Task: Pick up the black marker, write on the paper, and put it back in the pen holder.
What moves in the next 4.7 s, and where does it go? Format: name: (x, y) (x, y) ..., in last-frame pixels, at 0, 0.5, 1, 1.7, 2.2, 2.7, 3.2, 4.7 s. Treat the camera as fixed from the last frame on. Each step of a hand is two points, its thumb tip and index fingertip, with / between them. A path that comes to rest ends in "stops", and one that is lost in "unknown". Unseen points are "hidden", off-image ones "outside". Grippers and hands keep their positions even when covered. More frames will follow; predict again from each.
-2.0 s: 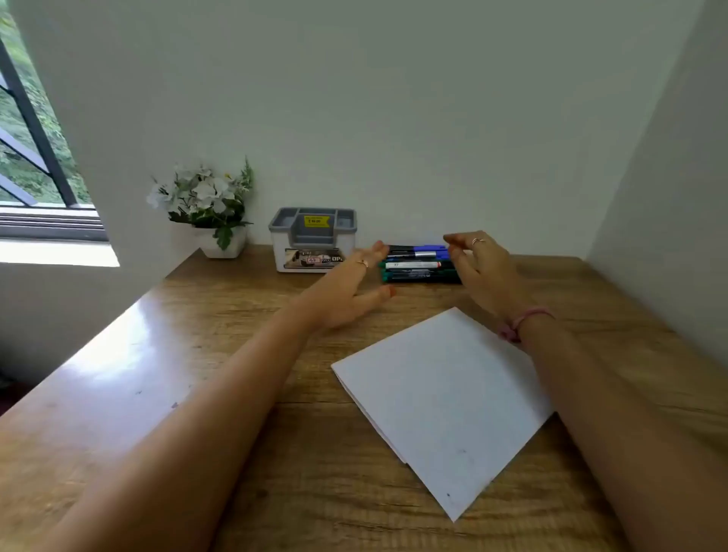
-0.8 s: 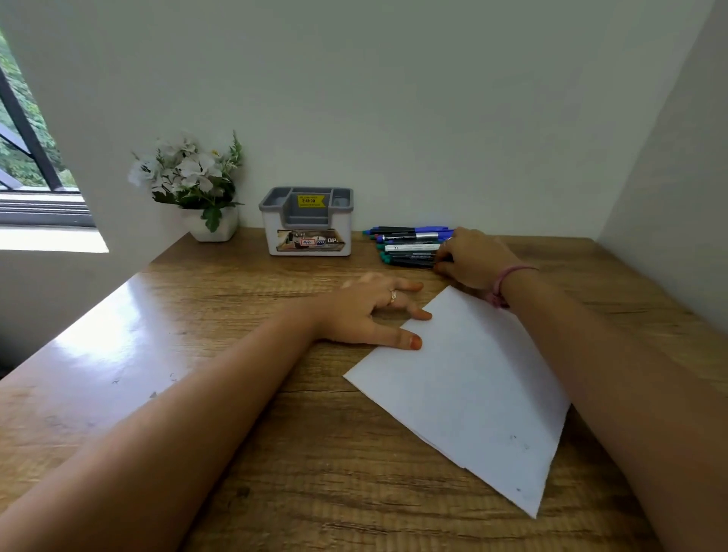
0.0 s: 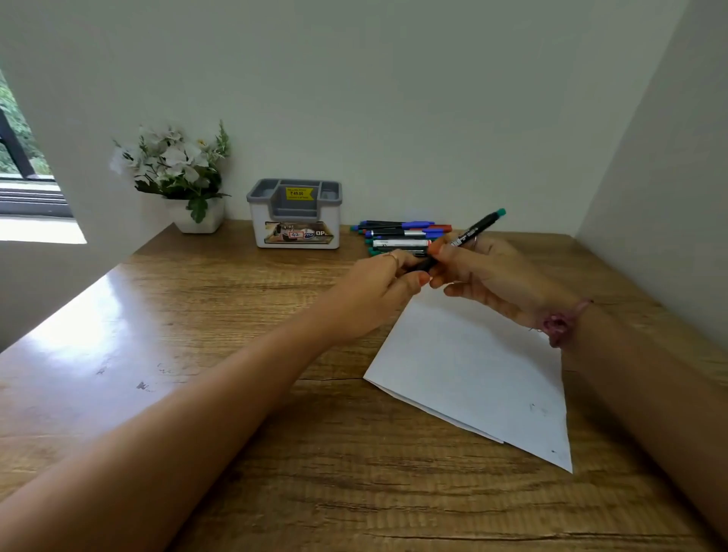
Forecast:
white folded paper: (478, 370) (478, 370) (478, 370) (461, 379) (465, 385) (463, 393) stops
black marker: (457, 242) (442, 238) (462, 227) (437, 319) (417, 312) (415, 318) (412, 318) (416, 309)
left hand: (426, 270)/(428, 268) (421, 244)/(387, 288) (397, 226)/(366, 275) (389, 353)/(412, 329) (386, 352)/(403, 323) stops
right hand: (432, 249)/(420, 252) (421, 239)/(406, 250) (455, 211)/(445, 223) (420, 341)/(407, 337) (395, 354)/(386, 351) (393, 357)/(386, 358) (388, 355)/(382, 356) (389, 353)/(394, 353)

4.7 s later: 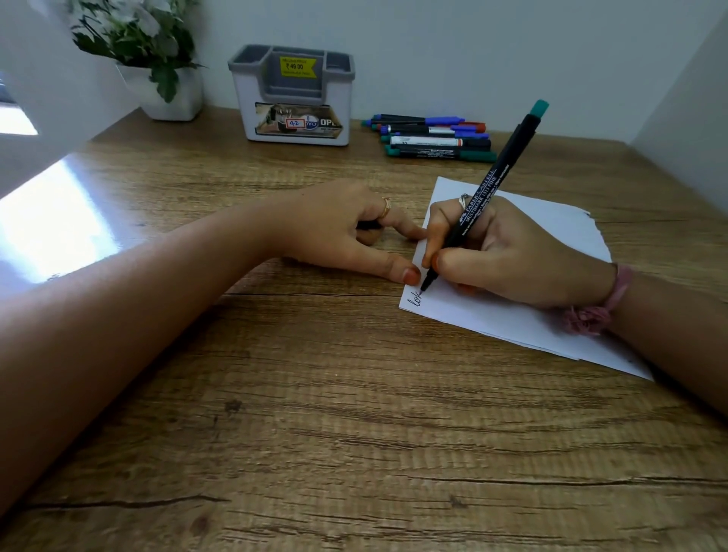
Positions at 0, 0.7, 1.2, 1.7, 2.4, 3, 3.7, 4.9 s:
white folded paper: (510, 315) (510, 315) (515, 293) (539, 277) stops
black marker: (485, 196) (483, 195) (536, 134) (521, 163) (467, 179) (439, 175) (429, 129) outside
left hand: (418, 267)/(435, 237) (424, 260)/(434, 233) (413, 258)/(426, 181) (435, 228)/(433, 137) (447, 210)/(452, 166) (434, 190)/(413, 194) (411, 129)/(386, 82) outside
right hand: (423, 265)/(428, 267) (424, 257)/(424, 262) (462, 192)/(467, 178) (500, 163)/(484, 161) (455, 191)/(442, 162) (470, 177)/(459, 158) (471, 145)/(476, 132) (404, 222)/(402, 212)

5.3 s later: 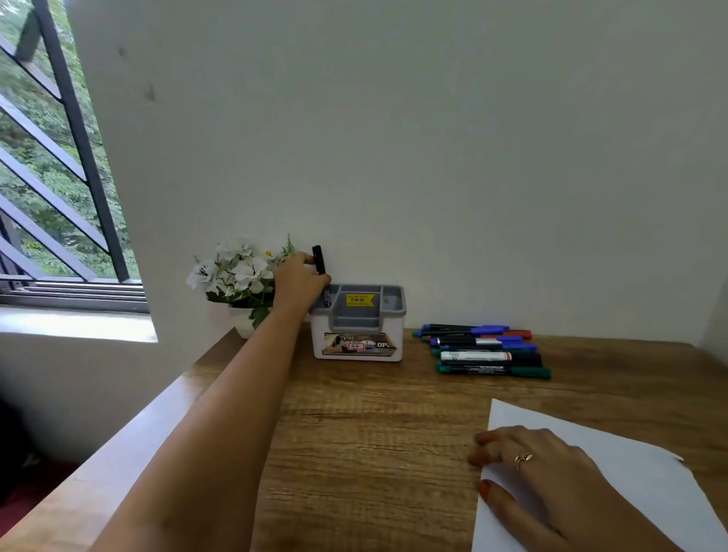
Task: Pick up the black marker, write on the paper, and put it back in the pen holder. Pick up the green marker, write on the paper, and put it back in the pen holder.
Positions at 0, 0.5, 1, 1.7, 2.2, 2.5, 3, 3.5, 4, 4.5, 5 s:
white folded paper: (609, 484) (609, 484) (609, 484) (609, 484) (609, 484) (609, 484) (609, 484) (609, 484) (609, 484) outside outside
green marker: (493, 370) (493, 370) (493, 370) (509, 378) (497, 379) (541, 408) (601, 406) (593, 423) (609, 420) (611, 486) (537, 459)
left hand: (330, 275)/(313, 259) (332, 276)/(313, 265) (401, 265)/(401, 257) (478, 375)/(469, 367) (495, 368)/(492, 353) (555, 397)/(546, 363) (540, 408)/(531, 431) (543, 419)/(523, 432) (541, 421)/(505, 405) (495, 511)/(506, 479) (499, 528)/(505, 464)
right hand: (462, 487)/(461, 478) (502, 504)/(456, 459) (474, 478)/(454, 452) (478, 473)/(460, 444) (534, 393)/(529, 348) (535, 411)/(521, 416) (541, 379)/(512, 396) (546, 405)/(493, 397) (577, 404)/(509, 399) (543, 511)/(522, 493) (498, 509)/(491, 508)

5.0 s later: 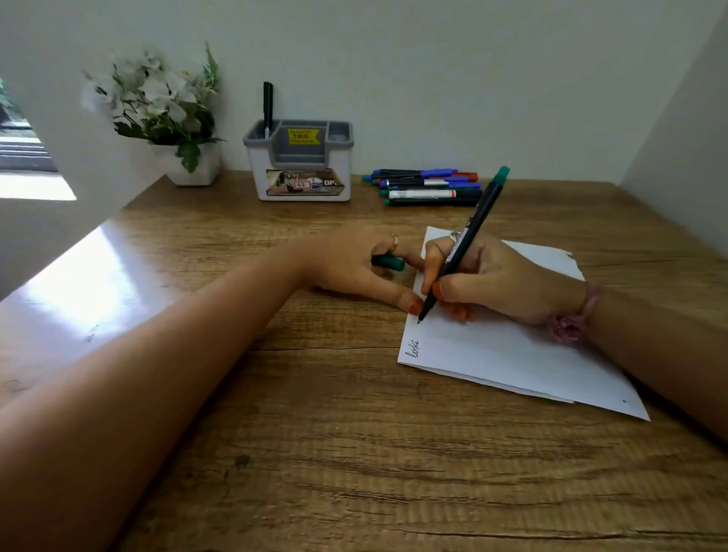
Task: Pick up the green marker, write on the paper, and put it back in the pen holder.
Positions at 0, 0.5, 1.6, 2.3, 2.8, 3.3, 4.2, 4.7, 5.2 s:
white folded paper: (506, 339) (504, 344) (504, 345) (504, 345) (503, 345) (506, 341) (520, 328) (524, 310) (524, 310)
green marker: (464, 244) (460, 254) (459, 252) (460, 247) (460, 247) (477, 225) (494, 231) (460, 218) (454, 201)
left hand: (427, 305)/(438, 267) (421, 303)/(435, 275) (423, 298)/(431, 277) (426, 307)/(436, 275) (422, 304)/(433, 276) (423, 299)/(436, 265) (420, 284)/(441, 251) (433, 249)/(429, 238) (419, 215)/(402, 223)
right hand: (427, 290)/(421, 291) (424, 302)/(421, 302) (417, 304)/(417, 302) (420, 297)/(420, 297) (423, 293)/(421, 297) (435, 261)/(434, 262) (440, 240)/(457, 225) (456, 226)/(433, 211) (461, 211)/(454, 201)

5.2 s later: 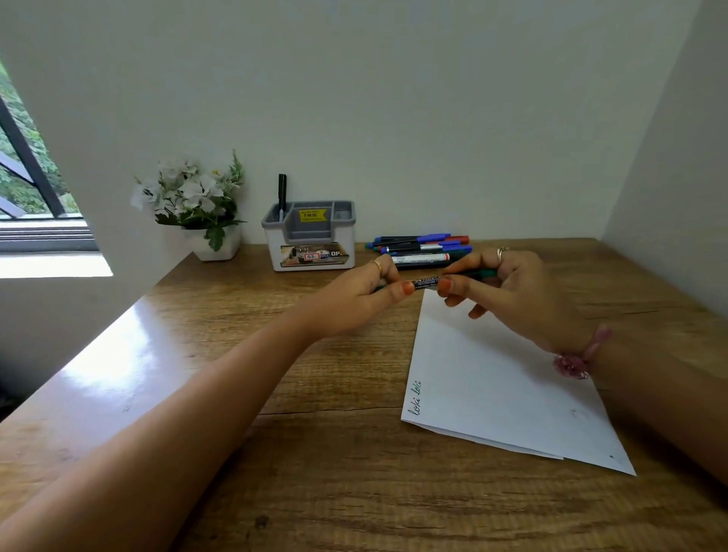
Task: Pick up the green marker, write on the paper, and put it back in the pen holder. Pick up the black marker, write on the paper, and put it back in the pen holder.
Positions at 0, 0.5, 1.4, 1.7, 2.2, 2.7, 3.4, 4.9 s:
green marker: (435, 281) (432, 276) (273, 150) (261, 151) (282, 189) stops
black marker: hidden hidden (430, 259) (430, 259) (430, 259) (430, 259) (444, 261) (515, 255)
left hand: (413, 285)/(398, 293) (414, 269)/(402, 271) (269, 127)/(261, 121) (249, 129)/(245, 129) (282, 185)/(276, 197) (283, 183)/(274, 190) (414, 264)/(411, 257) (464, 273)/(457, 295)
right hand: (445, 283)/(441, 273) (439, 278)/(432, 268) (405, 321)/(405, 292) (402, 325)/(397, 313) (399, 327)/(396, 318) (399, 327)/(394, 320) (402, 325)/(399, 316) (466, 243)/(443, 264)

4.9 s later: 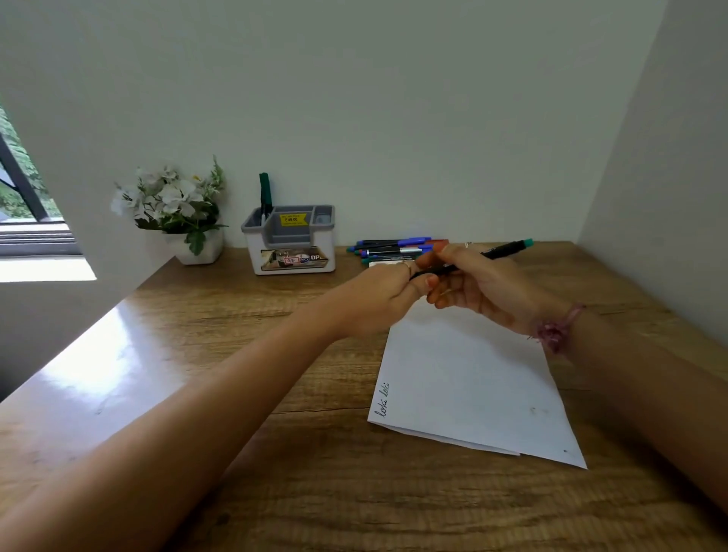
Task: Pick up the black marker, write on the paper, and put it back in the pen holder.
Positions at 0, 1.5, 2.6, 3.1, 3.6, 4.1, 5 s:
white folded paper: (469, 376) (463, 392) (462, 392) (463, 392) (466, 392) (465, 393) (467, 377)
black marker: (472, 259) (411, 311) (410, 313) (411, 310) (411, 310) (411, 309) (453, 269)
left hand: (433, 276)/(427, 297) (387, 353)/(388, 298) (387, 353)/(387, 303) (388, 355)/(386, 307) (389, 357)/(391, 299) (388, 354)/(388, 302) (400, 317)/(374, 308)
right hand: (434, 247)/(412, 267) (390, 343)/(394, 344) (394, 346)/(393, 349) (392, 343)/(391, 345) (395, 342)/(396, 344) (394, 340)/(392, 343) (436, 257)/(424, 261)

